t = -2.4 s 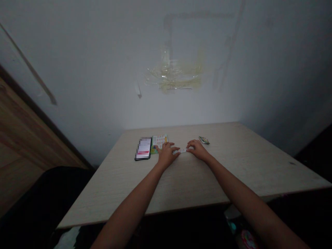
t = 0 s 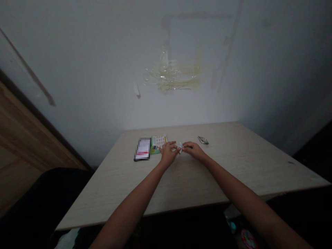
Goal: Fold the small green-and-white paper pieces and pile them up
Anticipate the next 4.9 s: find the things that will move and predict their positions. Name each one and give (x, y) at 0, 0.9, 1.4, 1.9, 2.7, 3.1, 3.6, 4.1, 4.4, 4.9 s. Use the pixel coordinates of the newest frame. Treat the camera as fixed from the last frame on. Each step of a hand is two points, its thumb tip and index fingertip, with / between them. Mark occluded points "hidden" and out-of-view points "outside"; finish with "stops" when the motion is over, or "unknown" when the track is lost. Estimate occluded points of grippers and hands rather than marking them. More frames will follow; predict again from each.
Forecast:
right hand: (182, 149)/(182, 149) (183, 148)/(183, 147) (184, 147)/(183, 148) (183, 148)/(183, 150) (183, 149)/(183, 150) (183, 149)/(183, 150) (183, 149)/(183, 150) (184, 149)/(183, 149) (184, 148)/(183, 148) (187, 145)/(186, 143)

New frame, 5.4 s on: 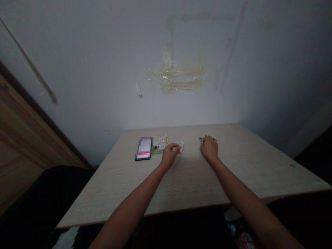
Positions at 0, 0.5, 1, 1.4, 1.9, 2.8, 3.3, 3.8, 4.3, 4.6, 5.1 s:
stack of folded green-and-white paper pieces: (202, 140) (197, 142) (194, 144) (193, 145) (194, 145) (191, 144) (185, 146) stops
right hand: (204, 143)/(205, 136) (199, 145)/(198, 140) (196, 142)/(197, 142) (195, 143)/(195, 144) (194, 144)/(195, 146) (193, 143)/(195, 144) (185, 144)/(189, 146) (185, 146)/(187, 144) (186, 147)/(184, 139) (185, 147)/(185, 140) (184, 149)/(185, 143)

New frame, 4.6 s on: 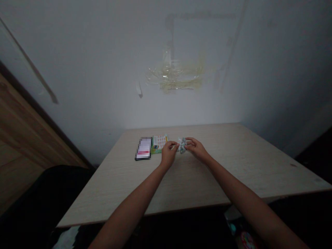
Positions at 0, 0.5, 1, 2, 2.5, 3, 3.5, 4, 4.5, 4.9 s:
small folded white paper piece: (179, 145) (180, 145) (180, 147) (180, 149) (182, 148) (181, 151) stops
left hand: (178, 145)/(178, 145) (179, 145)/(178, 146) (179, 145)/(178, 147) (179, 147)/(179, 148) (180, 149)/(180, 147) (180, 154)/(181, 149) stops
right hand: (185, 147)/(185, 140) (184, 148)/(185, 142) (183, 149)/(184, 144) (184, 153)/(183, 141) (187, 149)/(186, 146) (186, 153)/(184, 147) stops

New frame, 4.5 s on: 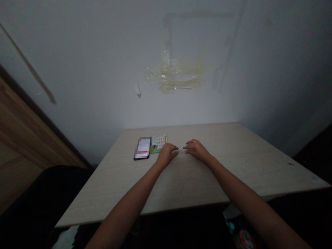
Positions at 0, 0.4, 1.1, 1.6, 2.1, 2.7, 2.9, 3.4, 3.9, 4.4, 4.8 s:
stack of folded green-and-white paper pieces: (182, 151) (182, 151) (183, 147) (198, 140) (201, 139) stops
left hand: (178, 153)/(179, 150) (179, 153)/(179, 151) (178, 152)/(180, 146) (177, 151)/(179, 149) (177, 151)/(179, 149) (177, 151)/(179, 150) (177, 151)/(179, 150) (177, 151)/(179, 151) (177, 151)/(179, 151) (175, 149)/(177, 148) (171, 148)/(168, 143)
right hand: (186, 151)/(183, 148) (186, 152)/(183, 149) (187, 148)/(186, 146) (200, 142)/(200, 142) (203, 143)/(203, 141) (205, 142)/(204, 141) (204, 142)/(204, 140) (206, 142)/(204, 140) (206, 142)/(204, 140) (201, 141)/(200, 139) (186, 150)/(183, 146)

